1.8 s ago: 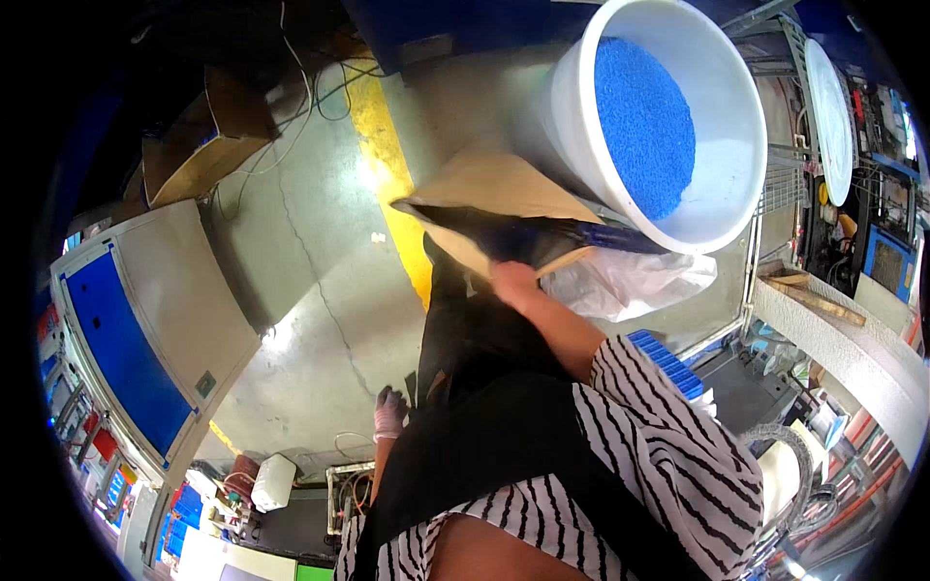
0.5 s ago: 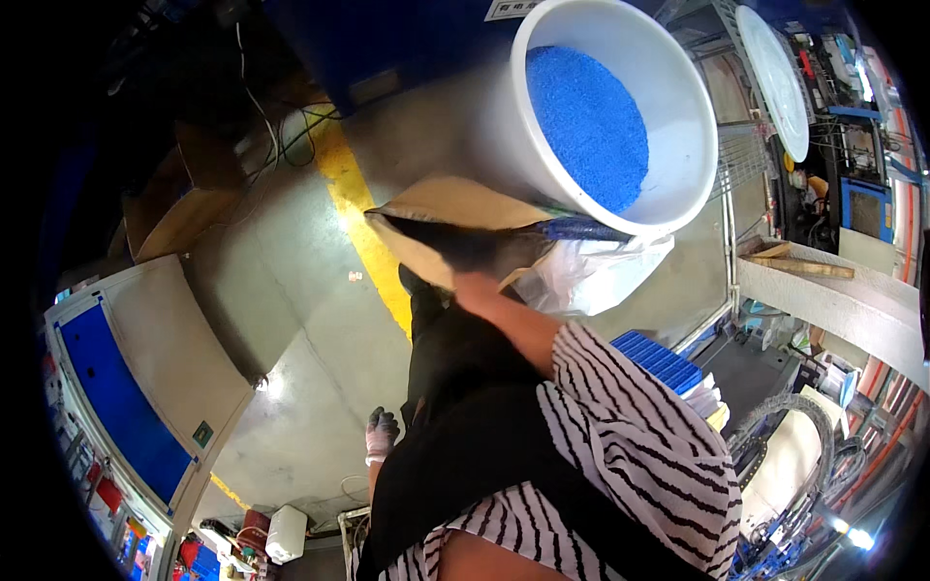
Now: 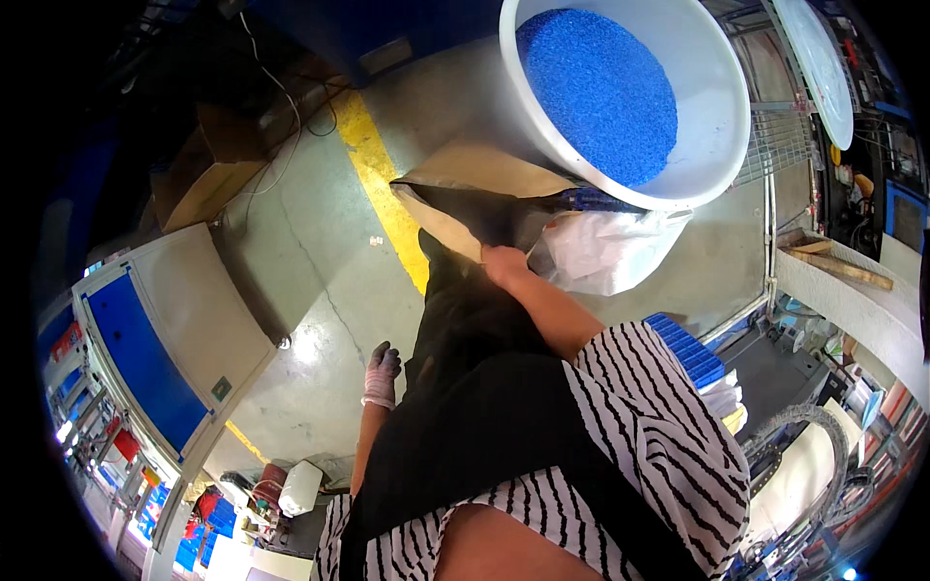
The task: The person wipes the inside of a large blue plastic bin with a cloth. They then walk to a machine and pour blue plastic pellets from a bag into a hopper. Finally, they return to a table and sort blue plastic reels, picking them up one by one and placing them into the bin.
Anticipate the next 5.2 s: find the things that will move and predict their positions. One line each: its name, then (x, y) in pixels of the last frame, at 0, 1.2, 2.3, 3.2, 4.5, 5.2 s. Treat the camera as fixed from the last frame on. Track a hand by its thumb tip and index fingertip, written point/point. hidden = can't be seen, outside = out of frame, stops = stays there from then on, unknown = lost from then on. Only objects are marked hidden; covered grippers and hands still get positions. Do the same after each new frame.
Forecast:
ribbed suction hose: (599, 199) (599, 199) (599, 199) (615, 200) (693, 263) (601, 229)
left hand: (391, 350)/(389, 342) (420, 341)/(414, 330) (423, 455)/(418, 450) (437, 387)/(429, 371) (448, 305)/(443, 282) (526, 220)/(522, 202)
right hand: (488, 258)/(490, 256) (505, 257)/(506, 255) (493, 335)/(488, 316) (646, 199)/(634, 195) (729, 258)/(748, 235) (599, 215)/(606, 205)

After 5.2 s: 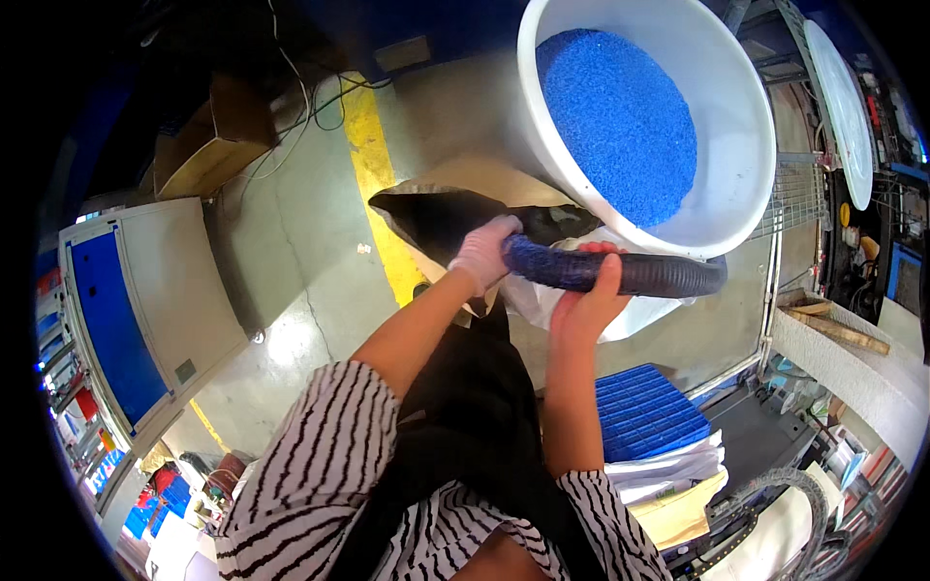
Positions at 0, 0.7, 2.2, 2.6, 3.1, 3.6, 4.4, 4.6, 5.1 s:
ribbed suction hose: (603, 272) (584, 239) hidden hidden hidden hidden hidden hidden hidden
left hand: (519, 249)/(518, 228) (487, 231)/(486, 210) (356, 491)/(358, 483) (309, 502)/(311, 499) (327, 502)/(334, 497) (222, 522)/(224, 521) (210, 493)/(214, 492) (179, 494)/(181, 494) (171, 478)/(174, 477)
right hand: (604, 254)/(614, 244) (553, 227)/(561, 217) (295, 324)/(294, 310) (251, 364)/(249, 355) (225, 476)/(233, 470) (195, 464)/(198, 454) (153, 447)/(154, 440) (138, 419)/(139, 414) (137, 448)/(135, 443)

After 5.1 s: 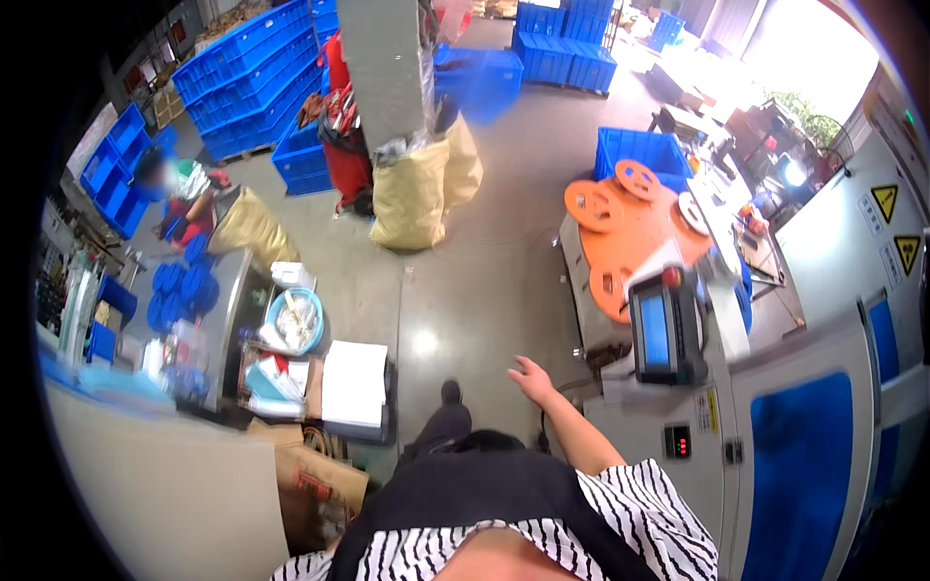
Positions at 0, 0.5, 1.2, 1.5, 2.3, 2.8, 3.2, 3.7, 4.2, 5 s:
small brown cloth: hidden hidden (410, 66) (410, 66) (410, 66) (394, 82) (520, 75) (554, 154) (652, 250) (652, 250)
left hand: (382, 485)/(381, 487) (398, 226)/(399, 229) (418, 221)/(411, 228) (465, 136)/(460, 141) (438, 72)/(432, 74) (405, 76)/(399, 80) (511, 57)/(513, 58) (529, 84)/(530, 87) (532, 85)/(532, 89) (597, 88)/(597, 91)
right hand: (506, 381)/(515, 363) (553, 303)/(555, 310) (551, 141)/(552, 143) (564, 168)/(565, 173) (549, 90)/(549, 94) (542, 91)/(544, 96) (528, 54)/(529, 65) (575, 114)/(571, 112) (590, 136)/(584, 135) (582, 126)/(580, 129)

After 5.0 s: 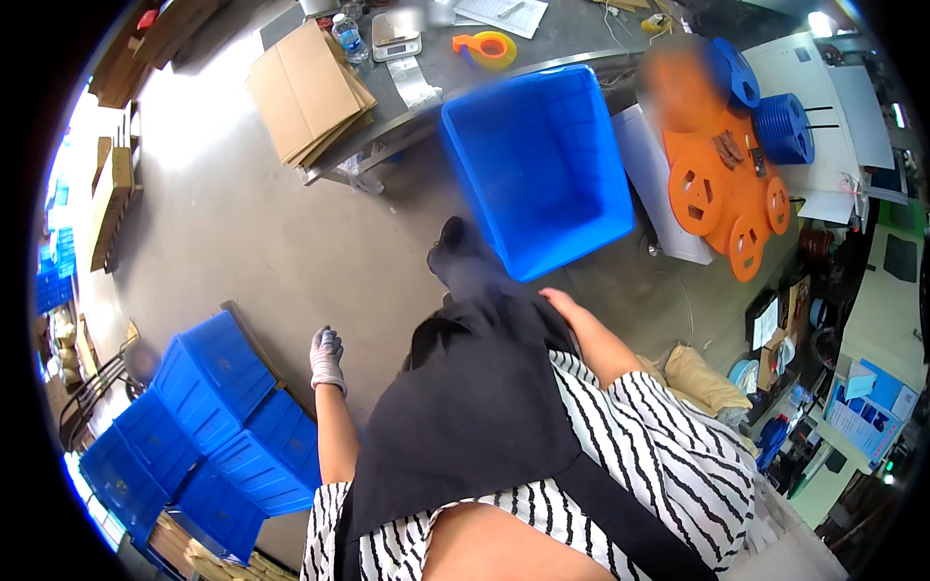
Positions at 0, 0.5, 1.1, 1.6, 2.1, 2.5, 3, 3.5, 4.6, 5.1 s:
large open blue plastic bin: (538, 168) (538, 168) (530, 167) (527, 189) (534, 194) (529, 193) (521, 187) (537, 173) (524, 164) (524, 164)
left hand: (331, 329)/(331, 322) (341, 296)/(344, 293) (432, 148)/(423, 125) (423, 117)/(417, 109) (435, 126)/(427, 109) (442, 114)/(440, 105) (452, 112)/(441, 95) (415, 242)/(413, 219) (495, 253)/(496, 253) (599, 267)/(586, 263)
right hand: (533, 296)/(531, 296) (482, 253)/(487, 248) (534, 293)/(556, 295) (523, 278)/(560, 279) (527, 287)/(560, 284) (523, 276)/(563, 279) (527, 265)/(566, 269) (531, 267)/(563, 265) (691, 156)/(697, 146) (734, 114)/(735, 98)

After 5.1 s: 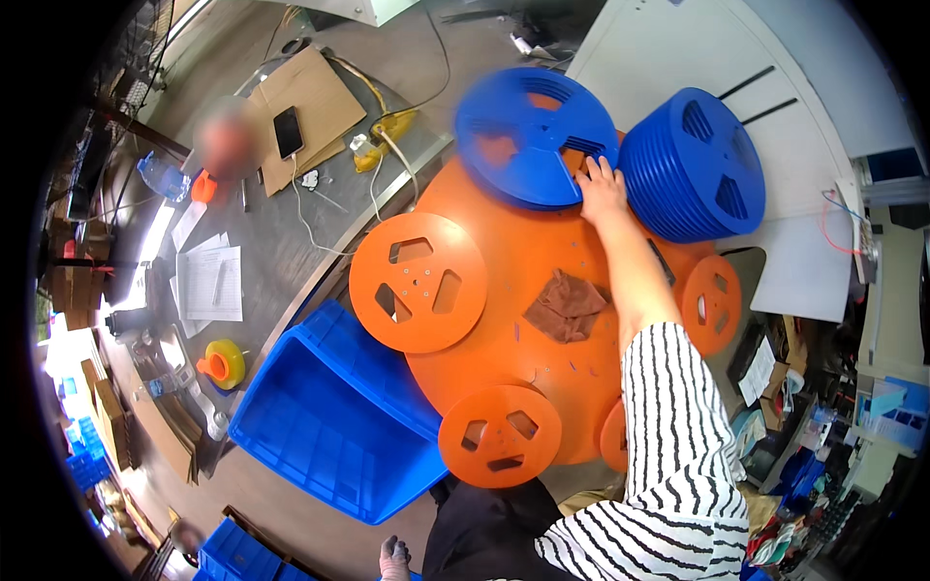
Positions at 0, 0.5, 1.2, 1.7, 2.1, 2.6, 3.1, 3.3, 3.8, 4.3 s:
stack of blue plastic reels: (535, 139) (525, 159) outside outside outside outside outside outside outside outside
single blue plastic reel: (535, 134) (526, 152) outside outside outside outside outside outside outside outside
left hand: (401, 543)/(394, 534) (422, 548)/(416, 540) (391, 532)/(388, 522) (326, 548)/(316, 535) outside outside outside outside outside outside
right hand: (588, 207)/(582, 171) (537, 236)/(535, 215) (562, 537)/(537, 524) outside outside outside outside outside outside outside

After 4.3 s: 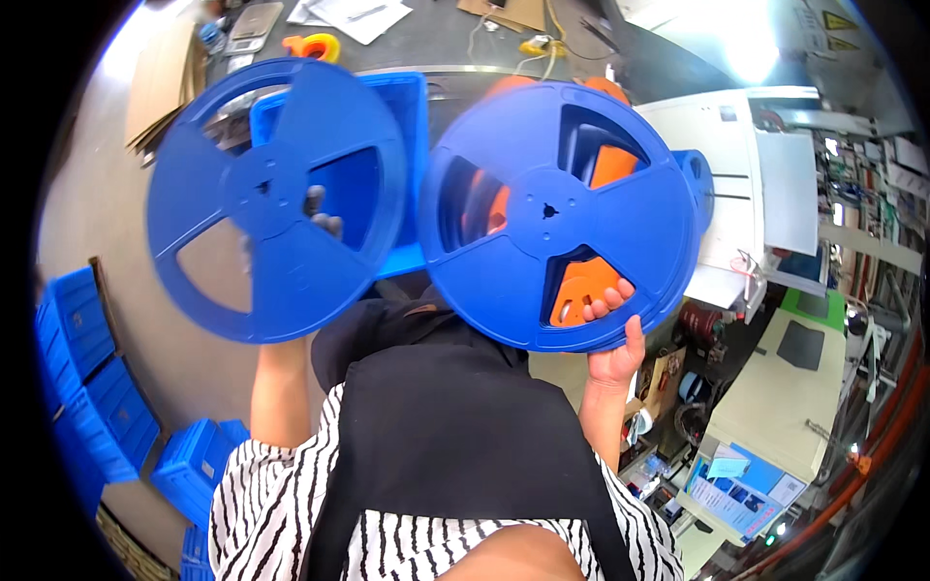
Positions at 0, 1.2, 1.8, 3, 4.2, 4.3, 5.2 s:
stack of blue plastic reels: (557, 216) (549, 222) (539, 221) (560, 226) (560, 228) (560, 230) (525, 212)
single blue plastic reel: (270, 193) (294, 192) (406, 205) (479, 147) (500, 144) (500, 146) (274, 211)
left hand: (251, 235)/(310, 192) (314, 220)/(316, 191) (402, 252)/(377, 188) (481, 183)/(434, 127) (493, 176)/(455, 117) (492, 175)/(454, 116) (299, 232)/(309, 206)
right hand: (639, 319)/(623, 282) (635, 328)/(626, 292) (606, 311)/(589, 271) (611, 340)/(593, 297) (610, 351)/(598, 304) (610, 351)/(598, 305) (623, 320)/(608, 270)

